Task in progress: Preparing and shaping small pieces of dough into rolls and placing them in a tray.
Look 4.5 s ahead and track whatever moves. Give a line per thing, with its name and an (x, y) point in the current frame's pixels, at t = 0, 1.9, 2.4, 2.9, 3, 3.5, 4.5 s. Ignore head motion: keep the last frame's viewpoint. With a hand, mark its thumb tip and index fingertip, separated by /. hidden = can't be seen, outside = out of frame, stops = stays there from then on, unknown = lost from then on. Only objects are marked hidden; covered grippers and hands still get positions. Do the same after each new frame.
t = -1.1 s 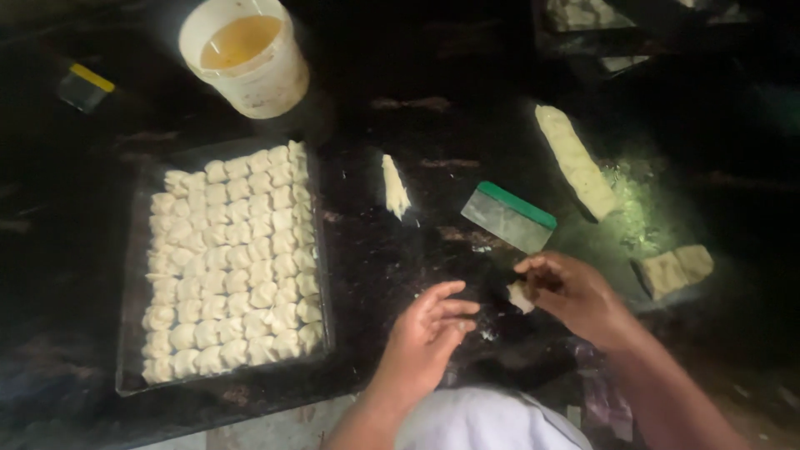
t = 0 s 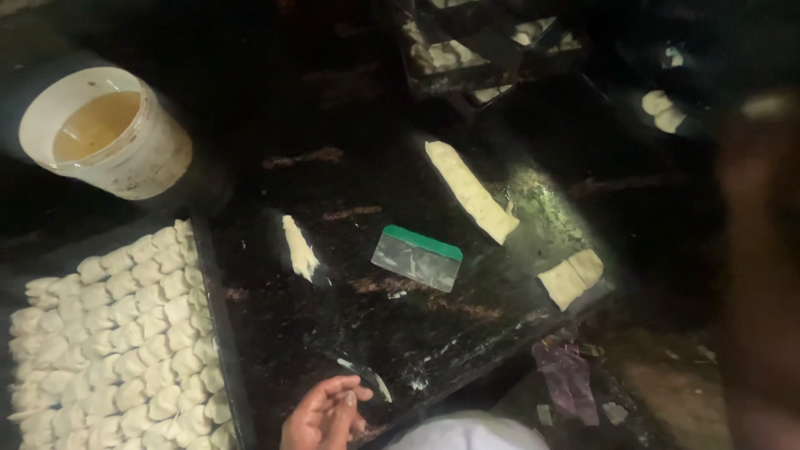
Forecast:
small dough roll: (765, 106) hidden hidden (702, 127) stops
square dough piece: (561, 285) (561, 285) (561, 285) (561, 285) (561, 285) (454, 375) outside
left hand: (351, 400)/(353, 386) (344, 414)/(342, 401) (359, 417)/(358, 397) (350, 411)/(350, 400) (356, 410)/(356, 398) (365, 417)/(366, 387) outside

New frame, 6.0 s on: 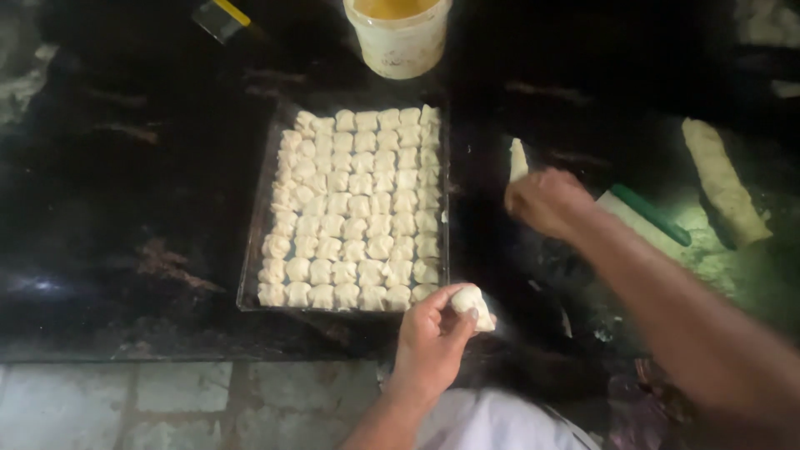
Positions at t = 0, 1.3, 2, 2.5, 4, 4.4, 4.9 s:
square dough piece: (472, 307) (699, 303) outside outside hidden hidden hidden
small dough piece: outside outside outside outside (419, 273) (454, 260) (534, 257)
thin dough scrap: (518, 162) (518, 162) (518, 162) (518, 162) (510, 197) (526, 266) hidden
left hand: (477, 312)/(479, 292) (598, 302)/(593, 262) (532, 303)/(535, 300) (528, 320)/(533, 317) (387, 279)/(388, 265) (408, 265)/(414, 247) (517, 256)/(520, 248)
right hand: (518, 222)/(511, 221) (700, 312)/(689, 296) outside outside (505, 203)/(506, 201) (543, 275)/(545, 273) (542, 337)/(552, 341)

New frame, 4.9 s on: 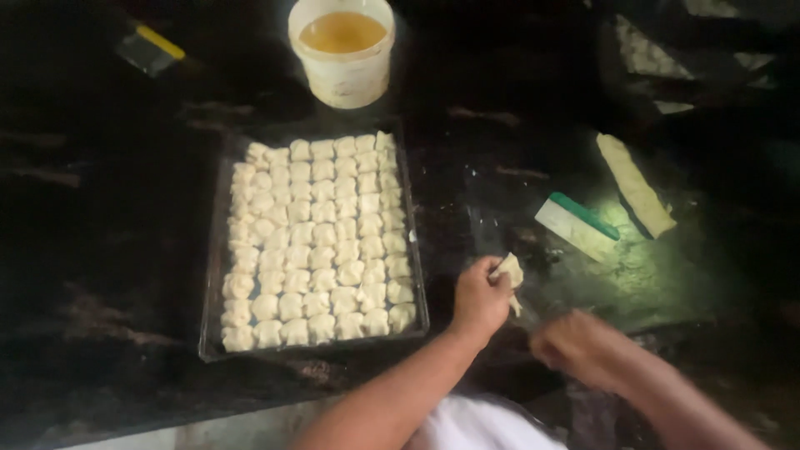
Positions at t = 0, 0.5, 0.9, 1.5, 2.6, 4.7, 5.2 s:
small dough piece: (509, 271) (525, 299) (519, 286) (537, 289) (543, 313) hidden outside
left hand: (506, 273)/(507, 264) (572, 315)/(565, 299) (553, 293)/(563, 285) (587, 309)/(578, 309) (579, 317)/(558, 286) (505, 304)/(503, 292) (484, 315)/(482, 305)
right hand: (539, 347)/(548, 350) (561, 292)/(554, 267) (566, 323)/(574, 292) (578, 299)/(564, 280) (593, 317)/(580, 281) unknown

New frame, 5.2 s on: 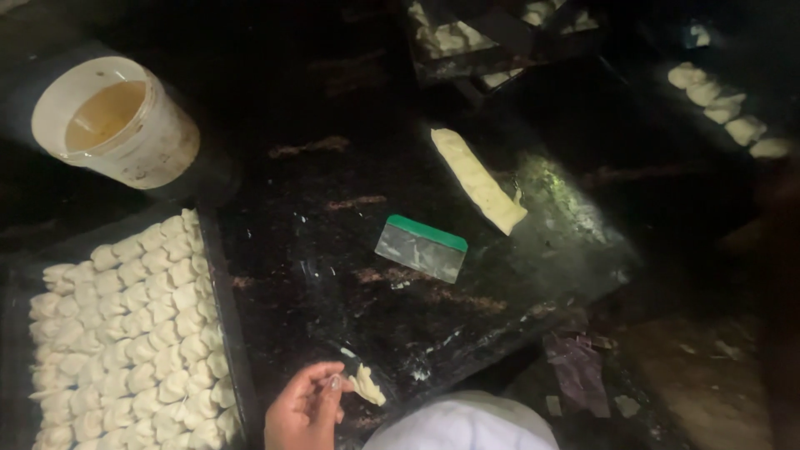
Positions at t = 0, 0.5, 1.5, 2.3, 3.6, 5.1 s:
long dough strip: (478, 181) (478, 181) (616, 207) (508, 272) (479, 290) (462, 306)
left hand: (336, 381)/(338, 367) (339, 381)/(340, 366) (355, 400)/(353, 383) (411, 358)/(408, 325) (400, 373)/(400, 356) (306, 417)/(304, 387)

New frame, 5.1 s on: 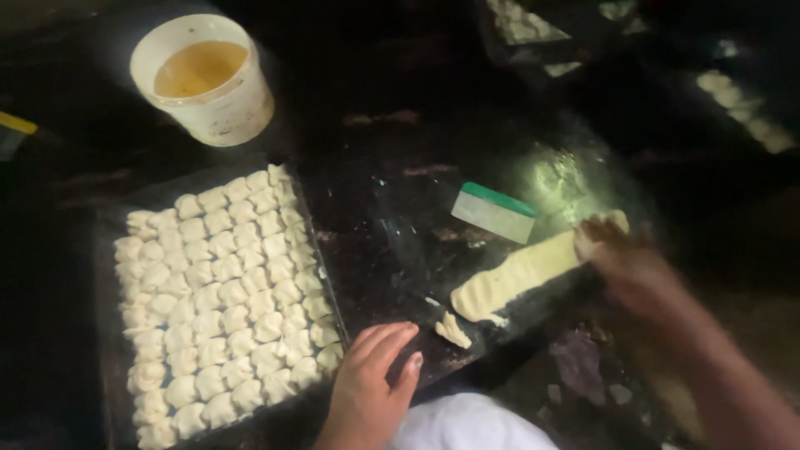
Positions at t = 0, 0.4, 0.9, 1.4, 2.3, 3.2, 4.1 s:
long dough strip: (538, 265) (554, 257) stops
green-handled dough scraper: (494, 212) (494, 212) (444, 213) (539, 258) (646, 187) (470, 224) (470, 224)
rounded dough piece: hidden hidden hidden (467, 300) (467, 300) (467, 300) (410, 296)
left hand: (417, 354)/(414, 326) (431, 361)/(424, 334) (422, 365)/(415, 339) (411, 373)/(407, 347) (429, 351)/(423, 332) (446, 335)/(442, 322) (400, 312)/(394, 293)
right hand: (591, 253)/(594, 214) (584, 219)/(588, 198) (441, 222)/(454, 186) (520, 252)/(537, 240) (636, 172)/(637, 168) (470, 285)/(474, 273) (452, 340)/(450, 324)

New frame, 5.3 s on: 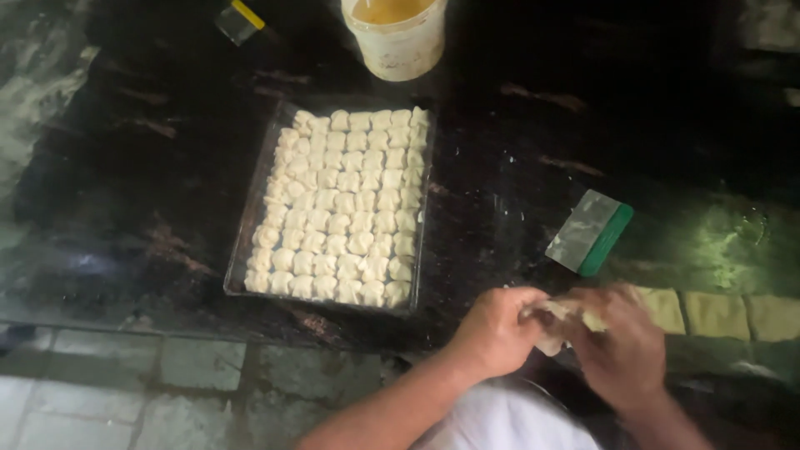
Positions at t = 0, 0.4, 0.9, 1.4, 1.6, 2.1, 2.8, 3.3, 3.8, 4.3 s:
rounded dough piece: (554, 323) (551, 319) (581, 329) (553, 324) (538, 313) (486, 274) (490, 271) (504, 274) (501, 259) (513, 272)
left hand: (543, 317)/(549, 294) (557, 314)/(559, 304) (572, 342)/(559, 328) (547, 323)/(557, 316) (538, 318)/(544, 307) (474, 272)/(475, 264) (469, 271)/(479, 261) (493, 272)/(495, 265) (491, 254)/(490, 242) (505, 277)/(509, 266)
right hand: (557, 318)/(563, 296) (576, 343)/(576, 319) (595, 321)/(589, 316) (553, 361)/(562, 330) (547, 346)/(547, 325) (560, 370)/(528, 345) (469, 314)/(479, 276) (497, 302)/(496, 293) (517, 311)/(521, 274) (521, 300)/(515, 284)

